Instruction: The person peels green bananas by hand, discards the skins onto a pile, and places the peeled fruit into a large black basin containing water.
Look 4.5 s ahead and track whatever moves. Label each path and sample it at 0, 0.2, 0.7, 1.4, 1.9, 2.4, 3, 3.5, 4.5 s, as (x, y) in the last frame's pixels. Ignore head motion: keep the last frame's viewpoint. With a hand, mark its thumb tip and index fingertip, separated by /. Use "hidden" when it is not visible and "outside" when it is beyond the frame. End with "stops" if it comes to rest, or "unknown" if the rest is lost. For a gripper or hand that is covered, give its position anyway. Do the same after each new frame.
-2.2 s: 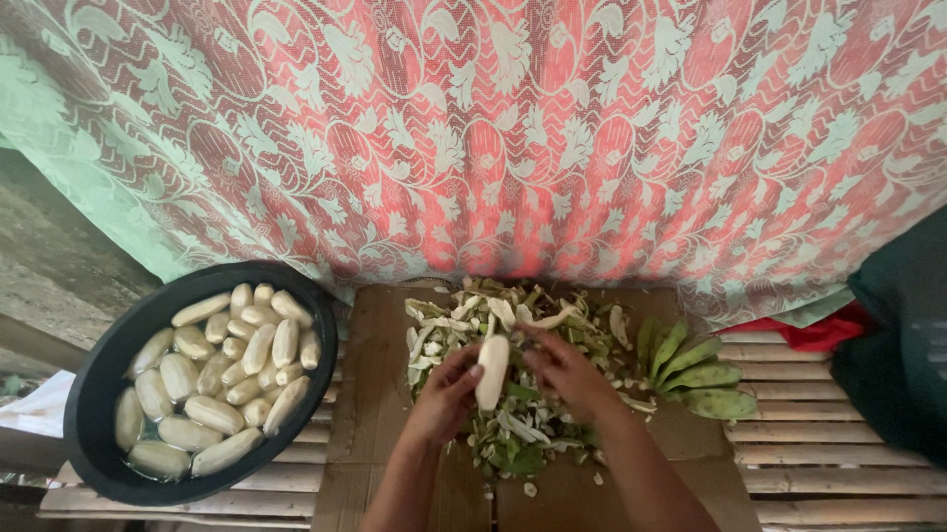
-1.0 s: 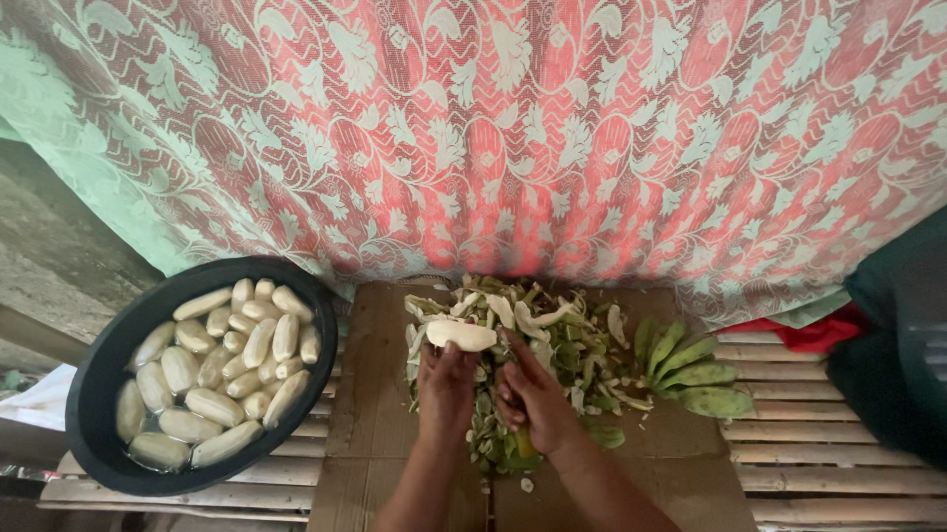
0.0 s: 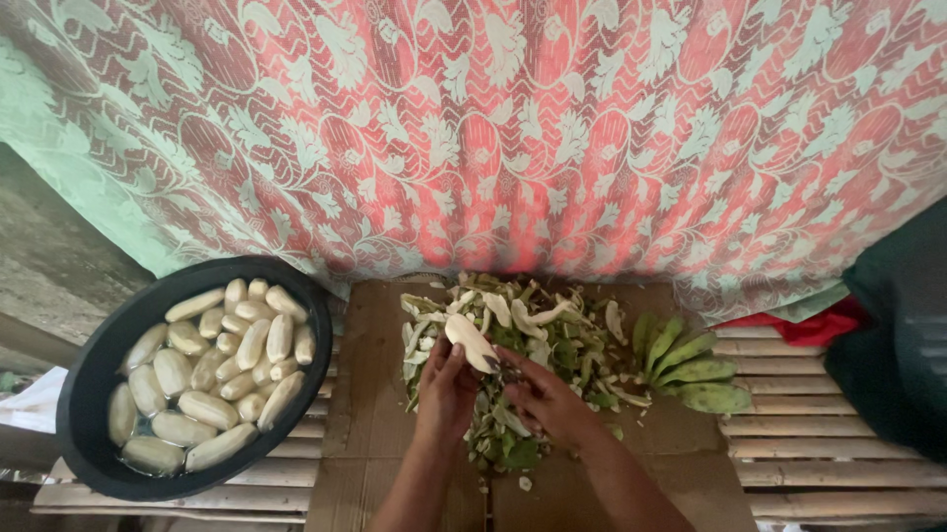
peeled banana: (471, 343) (477, 348) (490, 355) (488, 378) (480, 353) (479, 361) (489, 372) (486, 372) (485, 381)
yellow-handled knife: (519, 387) (523, 380) (524, 375) (544, 394) (547, 362) (513, 403) (524, 370) (533, 369) (519, 387)
left hand: (458, 345)/(462, 321) (460, 346)/(467, 324) (473, 353)/(483, 330) (474, 373)/(490, 356) (468, 348)/(477, 327) (465, 358)/(473, 328) (477, 367)/(483, 338) (479, 371)/(481, 337) (479, 379)/(486, 355)
right hand: (508, 386)/(498, 347) (515, 380)/(506, 347) (513, 378)/(518, 320) (526, 378)/(509, 359) (533, 357)/(529, 329) (494, 414)/(501, 356) (511, 388)/(516, 329) (517, 375)/(525, 321) (511, 388)/(510, 345)

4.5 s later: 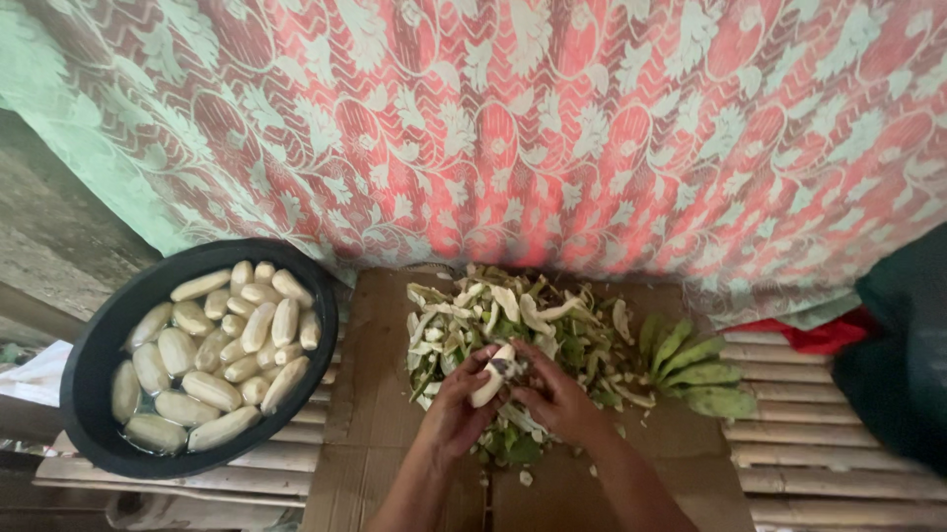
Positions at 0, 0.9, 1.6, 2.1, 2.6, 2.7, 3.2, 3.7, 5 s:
yellow-handled knife: (527, 383) (517, 381) (536, 376) (518, 393) (519, 385) (529, 374) (533, 371) (533, 368) (550, 355)
left hand: (487, 373)/(494, 349) (474, 386)/(478, 342) (482, 393)/(481, 342) (468, 367)/(479, 340) (474, 377)/(486, 348) (476, 379)/(487, 349) (475, 378)/(491, 350) (475, 383)/(475, 341) (470, 374)/(476, 341)
right hand: (519, 383)/(519, 340) (509, 386)/(509, 336) (525, 377)/(519, 343) (502, 400)/(511, 340) (511, 387)/(519, 331) (510, 385)/(509, 335) (522, 374)/(517, 332) (524, 376)/(526, 333) (532, 347)/(529, 321)

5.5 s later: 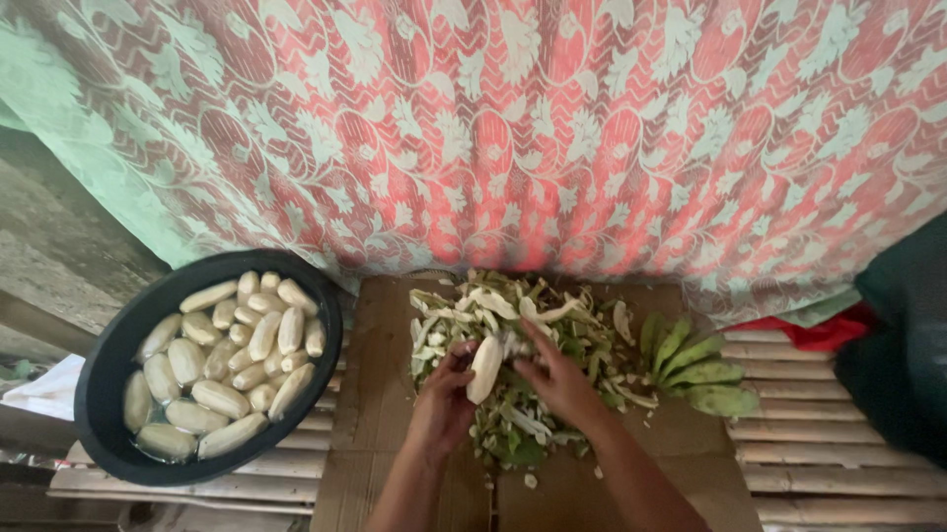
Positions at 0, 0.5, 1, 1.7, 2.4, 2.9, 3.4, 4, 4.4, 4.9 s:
peeled banana: (485, 369) (491, 368) (493, 374) (483, 367) (488, 368) (468, 356) (466, 357) (475, 357) (484, 371) (480, 365)
yellow-handled knife: (534, 359) (514, 389) (533, 367) (529, 379) (537, 367) (502, 404) (502, 405) (515, 389) (528, 365) (524, 379)
left hand: (469, 375)/(473, 344) (474, 384)/(478, 346) (481, 389)/(481, 351) (466, 377)/(478, 344) (473, 379)/(480, 344) (465, 379)/(452, 334) (467, 374)/(455, 336) (468, 366)/(471, 328) (472, 370)/(482, 336) (470, 369)/(477, 334)
right hand: (515, 365)/(520, 318) (507, 389)/(513, 330) (514, 372)/(509, 331) (510, 390)/(524, 333) (518, 375)/(537, 321) (486, 405)/(496, 359) (499, 392)/(496, 361) (505, 395)/(509, 338) (511, 366)/(517, 313) (512, 384)/(513, 338)

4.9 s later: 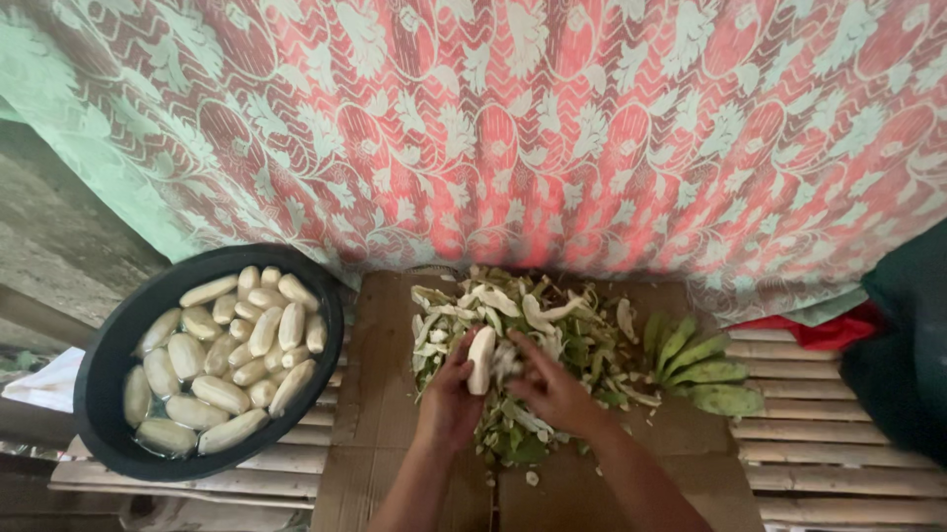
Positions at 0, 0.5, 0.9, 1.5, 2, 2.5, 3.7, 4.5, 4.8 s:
peeled banana: (481, 361) (474, 347) (470, 350) (487, 365) (483, 359) (476, 351) (488, 371) (495, 376) (495, 379)
yellow-handled knife: (525, 374) (538, 371) (514, 415) (524, 411) (529, 408) (526, 405) (522, 379) (548, 394) (552, 398)
left hand: (471, 364)/(478, 329) (467, 359)/(465, 328) (479, 367)/(460, 328) (496, 377)/(487, 347) (493, 370)/(482, 341) (482, 363)/(463, 332) (482, 381)/(481, 350) (487, 391)/(487, 362) (488, 389)/(490, 364)
right hand: (513, 379)/(515, 333) (522, 366)/(533, 327) (505, 385)/(507, 360) (521, 368)/(515, 372) (521, 363)/(510, 364) (519, 363)/(511, 353) (510, 383)/(504, 337) (532, 376)/(512, 354) (534, 371)/(516, 354)

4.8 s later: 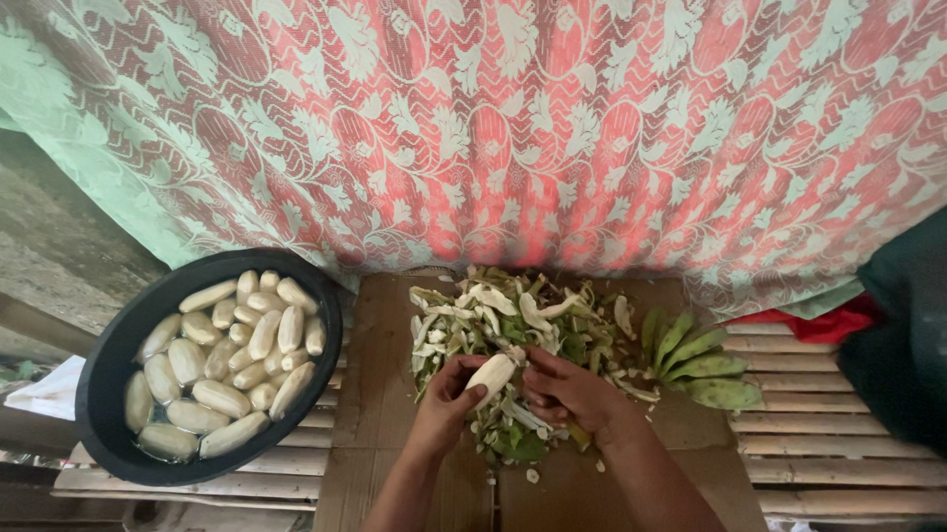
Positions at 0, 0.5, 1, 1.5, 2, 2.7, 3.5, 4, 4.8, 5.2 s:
peeled banana: (491, 378) (263, 332) (270, 344) stops
yellow-handled knife: (549, 396) (660, 312) (676, 309) (739, 341) (736, 343) (588, 324) (552, 350) (552, 350) (598, 294) (545, 323)
single green banana: (653, 331) (658, 331) (663, 330) (667, 330) (664, 375) (493, 296) (500, 315) (491, 295) (489, 298) (494, 316)
left hand: (486, 388)/(487, 363) (315, 321)/(296, 317) (410, 310)/(394, 279) (683, 326)/(653, 299) (677, 398)/(661, 355) (470, 301)/(476, 291) (486, 314)/(482, 304) (462, 290)/(486, 276) (493, 315)/(479, 287) (504, 327)/(501, 303)
right hand: (531, 370)/(514, 353) (639, 315)/(648, 302) (662, 320)/(700, 300) (693, 357)/(747, 325) (710, 339)/(750, 327) (583, 324)/(579, 307) (533, 318)/(530, 303) (537, 316)/(533, 302) (578, 258)/(581, 250) (525, 330)/(535, 286)

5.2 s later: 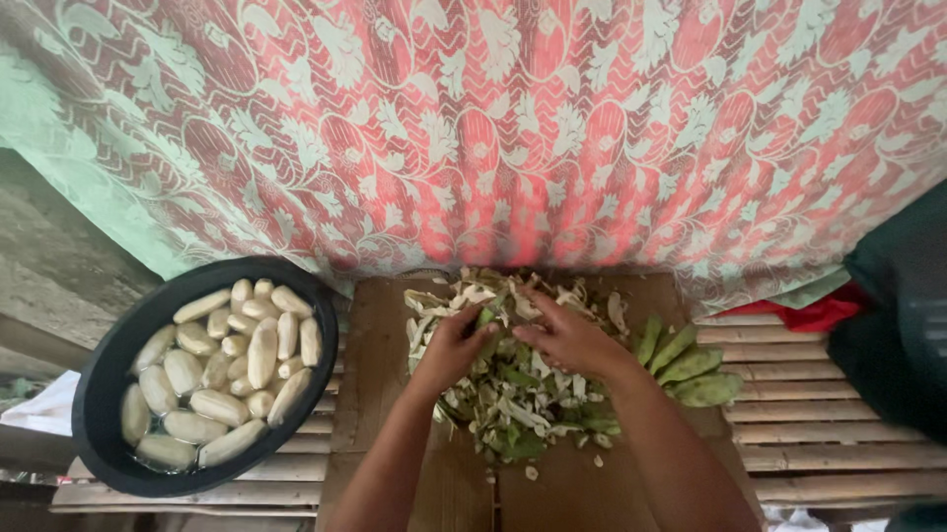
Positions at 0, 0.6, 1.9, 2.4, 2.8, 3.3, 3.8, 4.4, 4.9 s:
yellow-handled knife: (536, 322) (544, 356) (535, 376) (524, 370) (528, 376) (528, 376) (522, 370) (536, 364) (531, 369)
left hand: (496, 328)/(492, 304) (499, 343)/(491, 307) (459, 314)/(472, 301) (472, 321)/(467, 302) (473, 319)/(468, 301) (469, 320)/(463, 301) (476, 325)/(462, 302) (459, 314)/(469, 306) (481, 332)/(477, 311)
right hand: (516, 329)/(525, 286) (516, 332)/(511, 310) (509, 363)/(504, 314) (507, 349)/(506, 315) (506, 349)/(500, 319) (507, 347)/(504, 317) (504, 337)/(499, 314) stops

